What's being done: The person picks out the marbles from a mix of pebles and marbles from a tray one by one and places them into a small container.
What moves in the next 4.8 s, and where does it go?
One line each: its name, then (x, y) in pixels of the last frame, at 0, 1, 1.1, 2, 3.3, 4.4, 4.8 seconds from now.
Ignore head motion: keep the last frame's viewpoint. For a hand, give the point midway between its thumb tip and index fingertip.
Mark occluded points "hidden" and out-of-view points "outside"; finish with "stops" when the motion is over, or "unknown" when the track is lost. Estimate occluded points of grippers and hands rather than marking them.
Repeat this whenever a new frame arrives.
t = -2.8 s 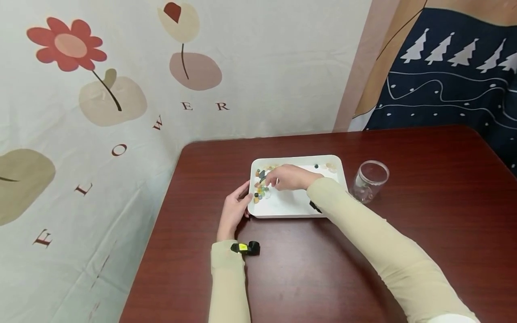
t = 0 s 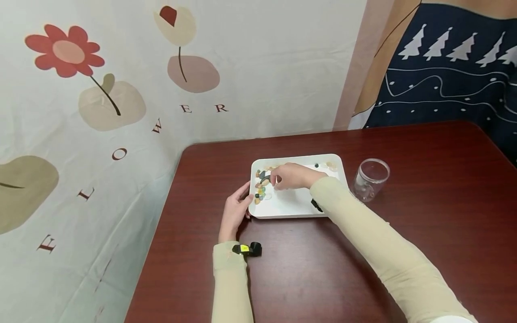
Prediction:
pale translucent marble: (275, 187) (279, 192) (279, 192) (301, 191) (343, 166) (373, 160) (373, 162)
right hand: (268, 188) (272, 192) (274, 193) (293, 193) (337, 168) (367, 158) (368, 160)

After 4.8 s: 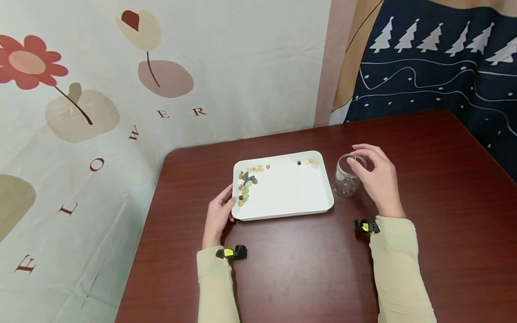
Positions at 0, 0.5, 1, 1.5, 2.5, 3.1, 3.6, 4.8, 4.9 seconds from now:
right hand: (343, 156) (342, 159) (342, 162) (342, 163) (342, 161) (344, 155) (339, 150) (284, 171) (282, 171)

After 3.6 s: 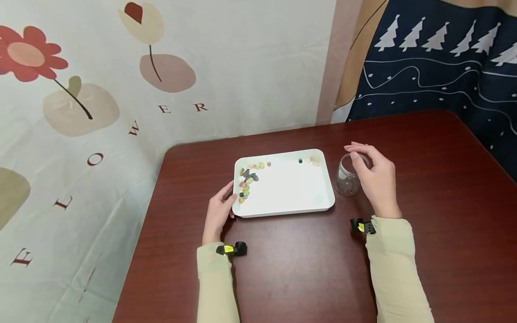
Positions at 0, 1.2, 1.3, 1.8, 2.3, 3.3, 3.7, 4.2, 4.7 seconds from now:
right hand: (343, 149) (287, 169) (285, 170) (269, 178) (252, 186) (243, 194) (239, 194) (237, 193) (239, 197)

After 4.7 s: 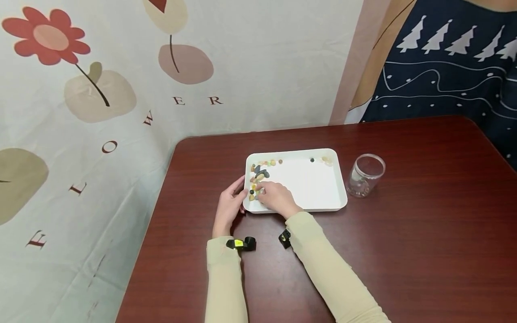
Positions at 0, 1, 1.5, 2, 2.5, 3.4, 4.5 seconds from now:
green marble: (258, 188) (257, 190) (257, 183) (262, 177) (276, 172) (315, 158) (361, 149)
right hand: (250, 193) (248, 193) (250, 184) (257, 178) (270, 173) (307, 160) (355, 149)

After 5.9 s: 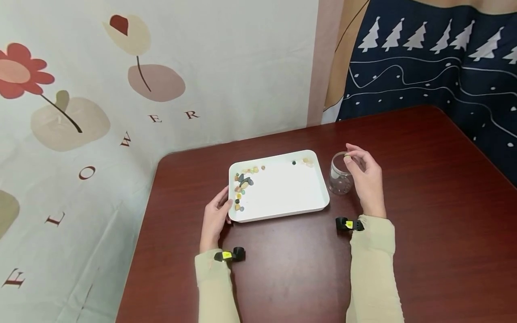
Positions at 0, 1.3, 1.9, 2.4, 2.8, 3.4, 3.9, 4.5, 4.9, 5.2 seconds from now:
right hand: (339, 155) (336, 157) (336, 156) (340, 148) (347, 144) (323, 148) (297, 153) (274, 160) (265, 157) (258, 155)

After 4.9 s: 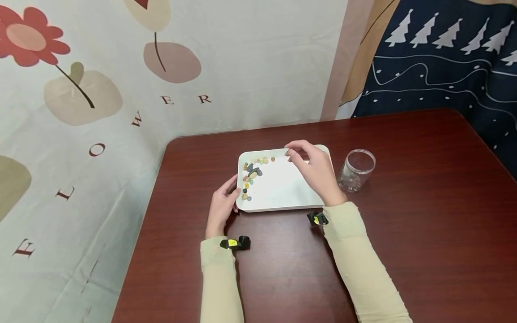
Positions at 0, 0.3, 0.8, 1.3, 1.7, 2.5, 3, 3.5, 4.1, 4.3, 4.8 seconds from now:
reddish-brown marble: (273, 159) (273, 159) (273, 159) (273, 159) (273, 159) (274, 160) (274, 161) (275, 163) (282, 158) (284, 156) (299, 158)
right hand: (281, 150) (274, 147) (264, 143) (264, 151) (265, 159) (266, 160) (266, 166) (268, 169) (275, 160) (277, 157) (292, 160)

